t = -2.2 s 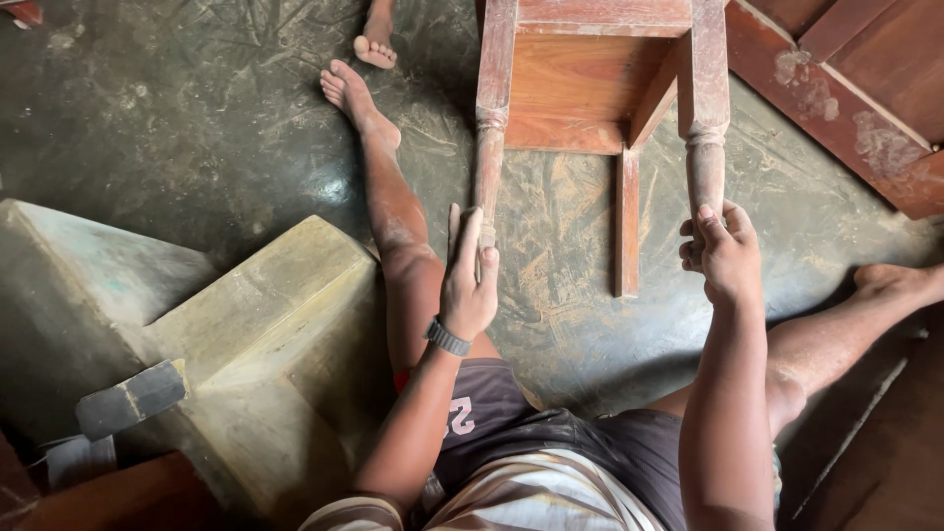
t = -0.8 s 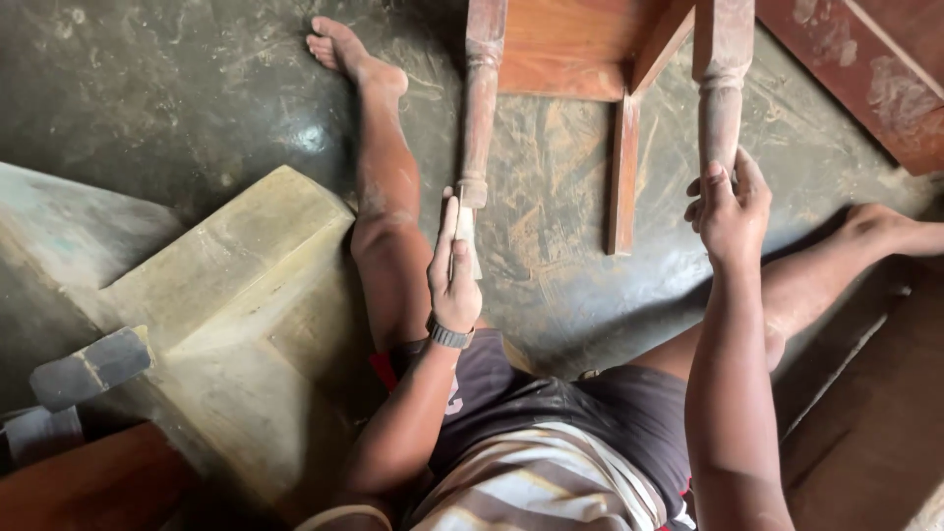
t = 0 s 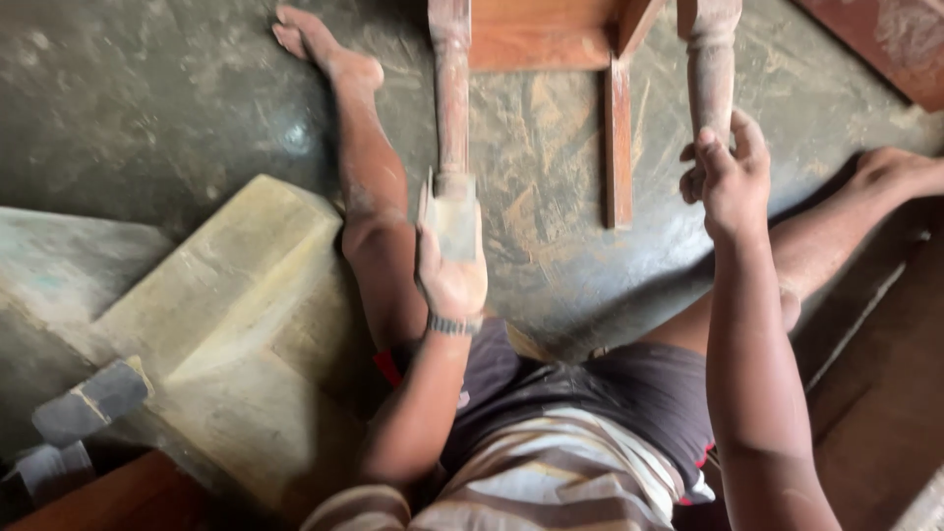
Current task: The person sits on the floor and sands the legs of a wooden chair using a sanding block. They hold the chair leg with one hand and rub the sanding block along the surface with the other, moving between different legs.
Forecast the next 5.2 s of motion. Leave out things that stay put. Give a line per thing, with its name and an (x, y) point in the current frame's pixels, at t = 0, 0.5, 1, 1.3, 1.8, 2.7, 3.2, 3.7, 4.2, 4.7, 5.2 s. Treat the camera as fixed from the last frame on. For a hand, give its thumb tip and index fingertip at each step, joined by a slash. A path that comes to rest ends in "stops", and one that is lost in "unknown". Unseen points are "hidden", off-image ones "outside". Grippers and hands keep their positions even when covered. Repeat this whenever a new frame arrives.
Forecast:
folded sandpaper sanding pad: (454, 224) (459, 215) (458, 228) (438, 186) (448, 204) (437, 224) (435, 214) (436, 193) (442, 189) (448, 182) (452, 216)
left hand: (418, 216)/(431, 175) (411, 199)/(439, 162) (434, 213)/(441, 187) (432, 204)/(432, 166) (457, 221)/(448, 175) (450, 230)/(441, 191) (443, 226)/(438, 184) (437, 207)/(430, 166) (430, 203)/(433, 166) (445, 202)/(446, 167) (433, 201)/(430, 167)
right hand: (708, 127)/(712, 112) (708, 133)/(712, 112) (701, 134)/(717, 109) (698, 140)/(691, 125) (705, 139)/(693, 130) (699, 145)/(684, 128) (701, 147)/(686, 131) (704, 143)/(689, 127) (703, 143)/(687, 131) (710, 141)/(691, 123) (712, 139)/(694, 124)

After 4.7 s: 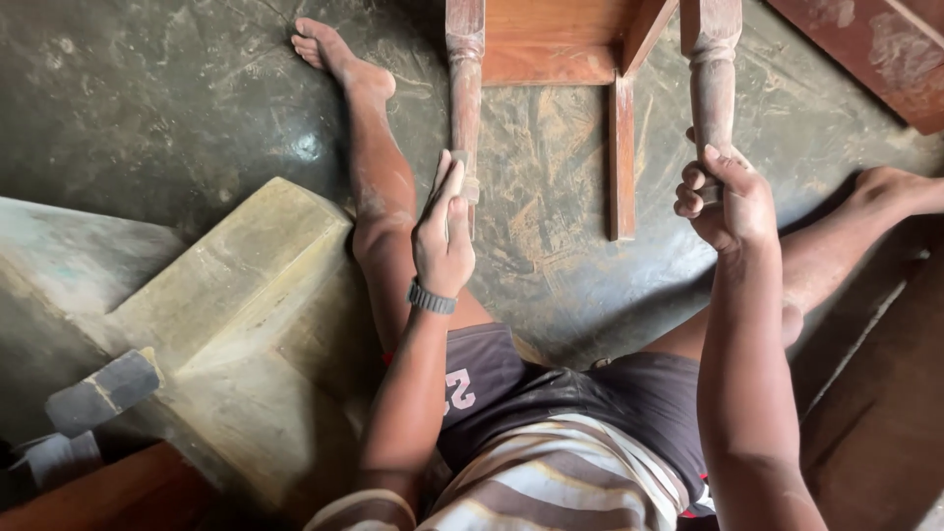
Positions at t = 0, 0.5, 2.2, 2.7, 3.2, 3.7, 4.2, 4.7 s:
folded sandpaper sanding pad: (459, 180) (462, 213) (456, 216) (460, 181) stops
left hand: (455, 200)/(457, 166) (444, 197)/(441, 166) (447, 222)/(432, 200) (460, 199)/(448, 167) (479, 205)/(466, 173) (479, 210)/(464, 172) (478, 206)/(467, 165) (457, 205)/(453, 167)

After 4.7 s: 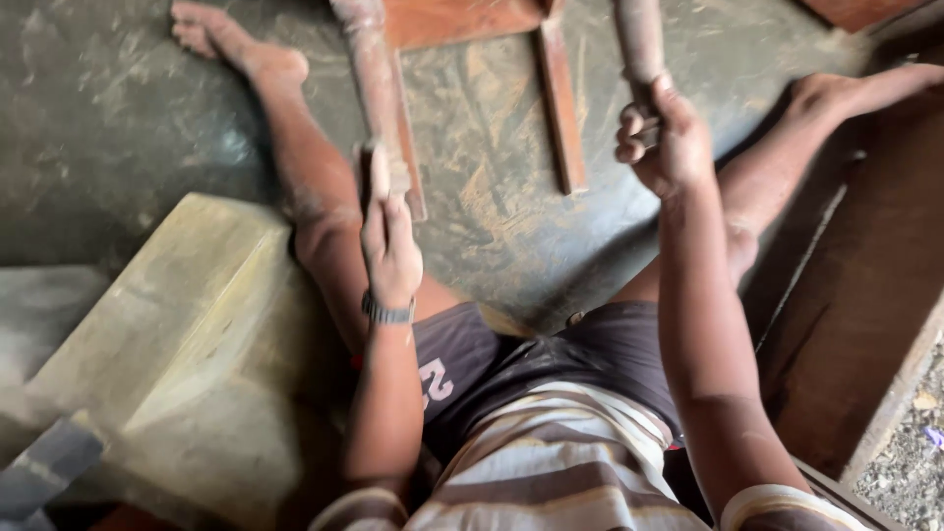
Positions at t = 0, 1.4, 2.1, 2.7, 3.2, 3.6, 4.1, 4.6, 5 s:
folded sandpaper sanding pad: (386, 173) (390, 184) (406, 155) (405, 206) (394, 197) (381, 184) (379, 196) (359, 148) (371, 120)
left hand: (387, 195)/(376, 153) (341, 181)/(354, 132) (356, 168)/(383, 116) (360, 187)/(380, 129) (342, 195)/(358, 153) (326, 185)/(343, 136) (334, 195)/(337, 133) (366, 182)/(336, 159) (388, 147)/(339, 98)

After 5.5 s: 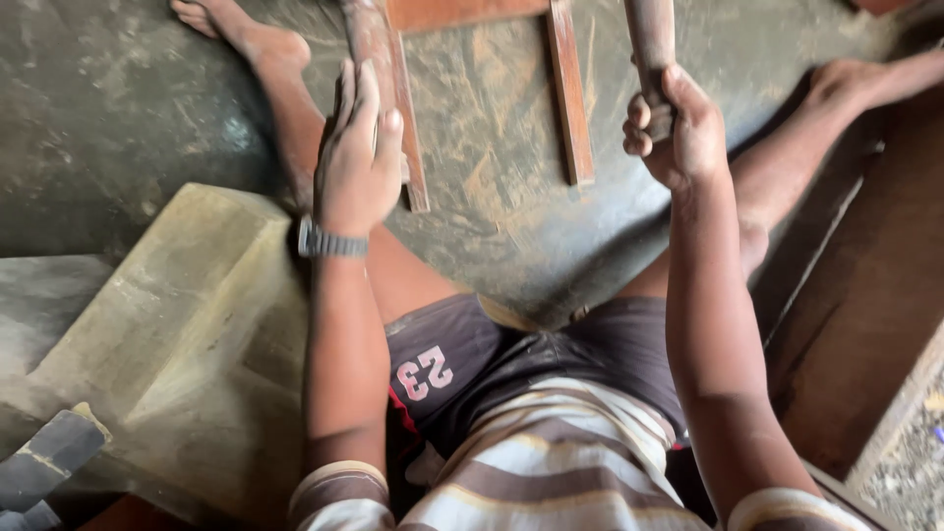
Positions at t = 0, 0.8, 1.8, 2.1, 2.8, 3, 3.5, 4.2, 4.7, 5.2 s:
folded sandpaper sanding pad: (354, 97) (352, 29) (351, 30) (366, 108) (369, 105) (355, 26) (355, 30) (389, 132) (586, 205) (686, 235)
left hand: (389, 114)/(364, 63) (368, 59)/(361, 8) (349, 45)/outside (377, 130)/(378, 76) (401, 135)/(389, 85) (386, 74)/(375, 13) (385, 74)/(371, 16) (426, 137)/(411, 138) (564, 203)/(554, 248) (640, 286)/(597, 292)
right hand: (669, 68)/(635, 65) (668, 64)/(634, 60) (668, 66)/(641, 74) (668, 63)/(646, 72) (665, 67)/(650, 81) (665, 66)/(645, 77) (663, 64)/(656, 84) (689, 117)/(619, 114) (608, 239)/(559, 206) (703, 220)/(675, 183)

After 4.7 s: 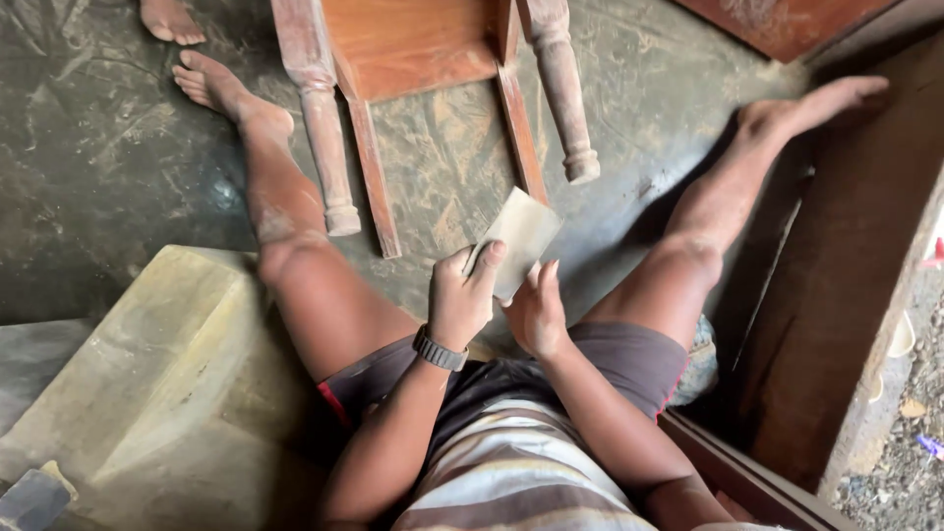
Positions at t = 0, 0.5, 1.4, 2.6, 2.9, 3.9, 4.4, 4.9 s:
folded sandpaper sanding pad: (515, 242) (600, 262) (576, 159) (570, 181) (566, 195) (559, 183) (557, 195) (549, 186)
left hand: (494, 242)/(491, 282) (558, 309)/(527, 318) (363, 95)/(288, 25) (336, 140)/(266, 68) (333, 144)/(261, 72) (323, 139)/(258, 72) (318, 133)/(248, 69) (328, 142)/(250, 79)
right hand: (545, 271)/(502, 244) (610, 248)/(587, 218) (576, 169)/(587, 117) (584, 185)/(570, 165) (594, 183)/(573, 153) (580, 174)/(588, 139) (573, 180)/(575, 145) (555, 183)/(559, 140)

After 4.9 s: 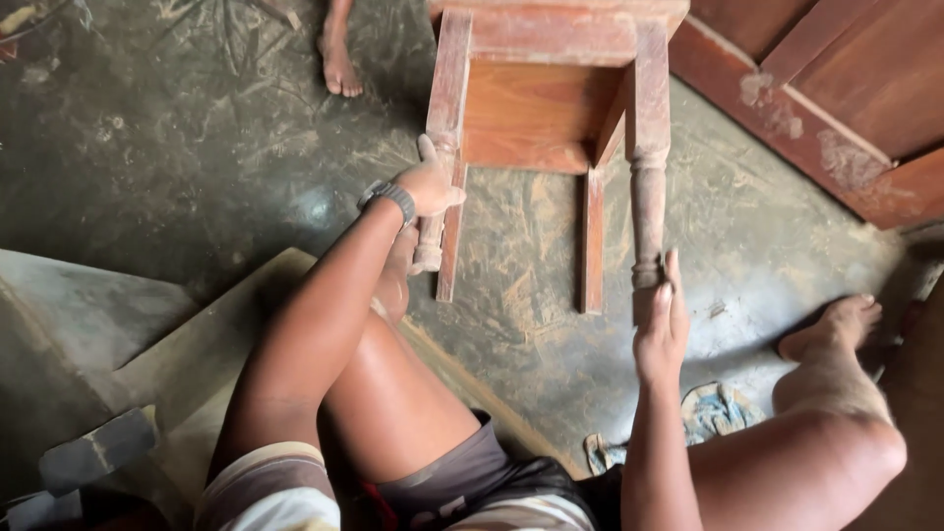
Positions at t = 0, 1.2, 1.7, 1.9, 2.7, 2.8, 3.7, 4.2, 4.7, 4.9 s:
folded sandpaper sanding pad: (653, 295) (659, 297) (655, 294) (658, 284) (656, 295) (654, 296) (656, 265) (651, 282) (682, 315) (652, 298)
right hand: (662, 294)/(671, 258) (655, 297)/(662, 260) (657, 300)/(668, 266) (660, 296)/(668, 261) (646, 303)/(659, 267) (647, 301)/(662, 266) (653, 281)/(667, 249) (647, 302)/(665, 269) (698, 311)/(698, 286) (657, 299)/(665, 266)

